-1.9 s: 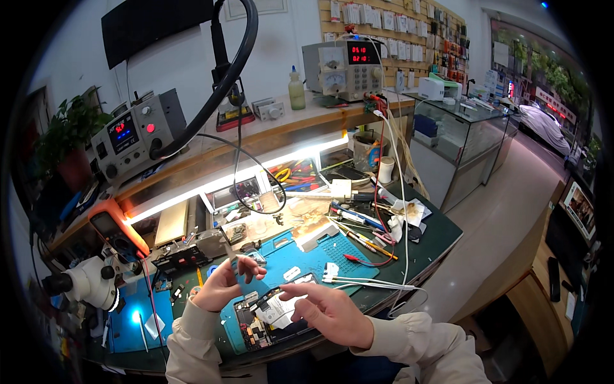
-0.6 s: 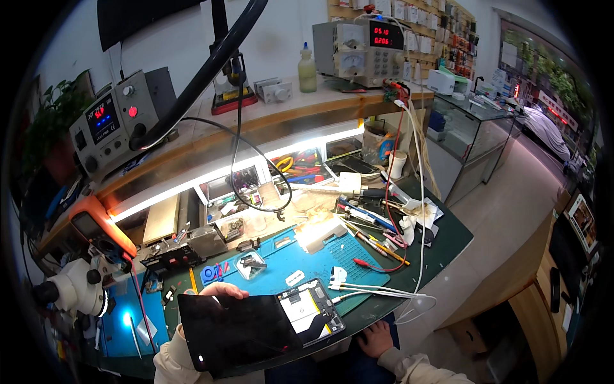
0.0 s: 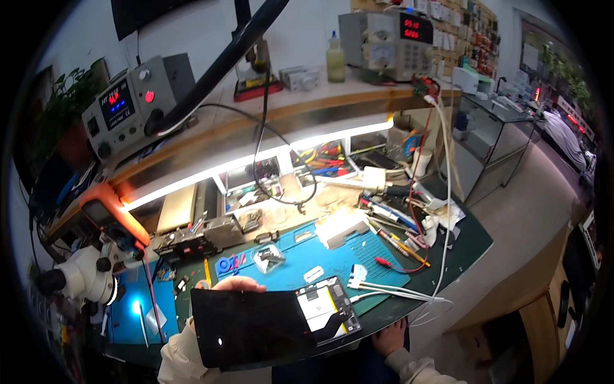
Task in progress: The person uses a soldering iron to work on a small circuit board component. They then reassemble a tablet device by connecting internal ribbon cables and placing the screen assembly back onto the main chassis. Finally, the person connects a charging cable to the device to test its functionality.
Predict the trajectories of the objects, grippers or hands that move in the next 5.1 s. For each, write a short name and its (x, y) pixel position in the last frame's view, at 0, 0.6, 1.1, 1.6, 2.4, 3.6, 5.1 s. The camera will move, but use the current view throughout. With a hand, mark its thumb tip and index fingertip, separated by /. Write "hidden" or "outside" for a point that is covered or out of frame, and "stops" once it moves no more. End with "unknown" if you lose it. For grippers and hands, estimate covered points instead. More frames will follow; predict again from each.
left hand: (207, 274)/(254, 286) (210, 276)/(256, 285) (219, 279)/(257, 285) (224, 281)/(257, 284) (222, 282)/(255, 283) (215, 279)/(257, 285) (226, 282)/(258, 288)

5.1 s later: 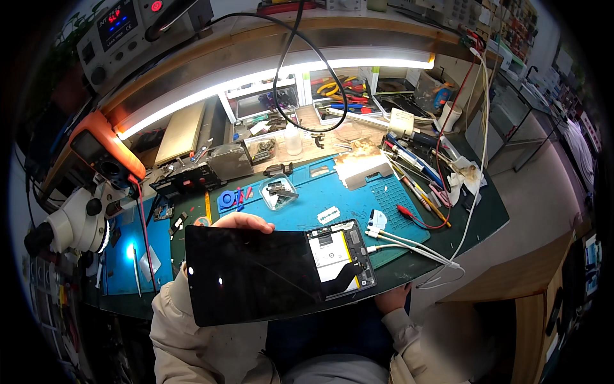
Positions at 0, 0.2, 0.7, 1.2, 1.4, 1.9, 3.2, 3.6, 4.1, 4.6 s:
left hand: (226, 221)/(263, 228) (223, 216)/(262, 228) (221, 216)/(258, 229) (224, 220)/(263, 228) (225, 220)/(262, 227) (204, 213)/(262, 227) (214, 226)/(267, 226) (217, 222)/(266, 227) (219, 219)/(266, 226) (195, 215)/(265, 226)

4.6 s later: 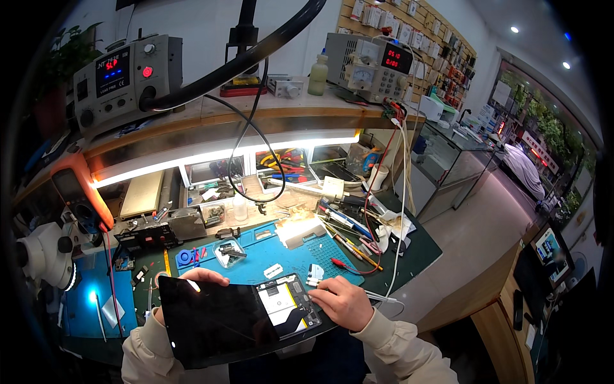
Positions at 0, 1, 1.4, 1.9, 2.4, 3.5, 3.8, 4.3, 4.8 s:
black tablet screen assembly: (215, 321) (215, 320) (216, 320) (218, 322) (221, 322) (299, 273) (308, 278) stops
left hand: (162, 267)/(220, 280) (174, 271)/(221, 280) (172, 272)/(220, 281) (181, 274)/(221, 283) (190, 281)/(210, 295) (253, 368)/(238, 329) (251, 365)/(235, 328) (237, 345)/(228, 315) (236, 321)/(240, 298)
right hand: (316, 301)/(312, 293) (318, 299)/(313, 292) (326, 299)/(311, 293) (328, 296)/(310, 293) (333, 290)/(316, 282) (295, 308)/(302, 317) (311, 302)/(318, 322) (311, 303)/(314, 317) (306, 305)/(309, 316)

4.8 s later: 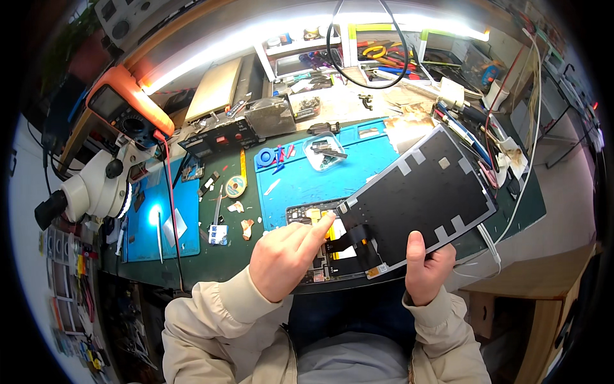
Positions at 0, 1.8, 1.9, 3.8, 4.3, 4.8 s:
left hand: (320, 241)/(331, 213) (312, 240)/(323, 218) (310, 241)/(321, 219) (300, 250)/(324, 226) (303, 247)/(321, 225) (301, 267)/(308, 237)

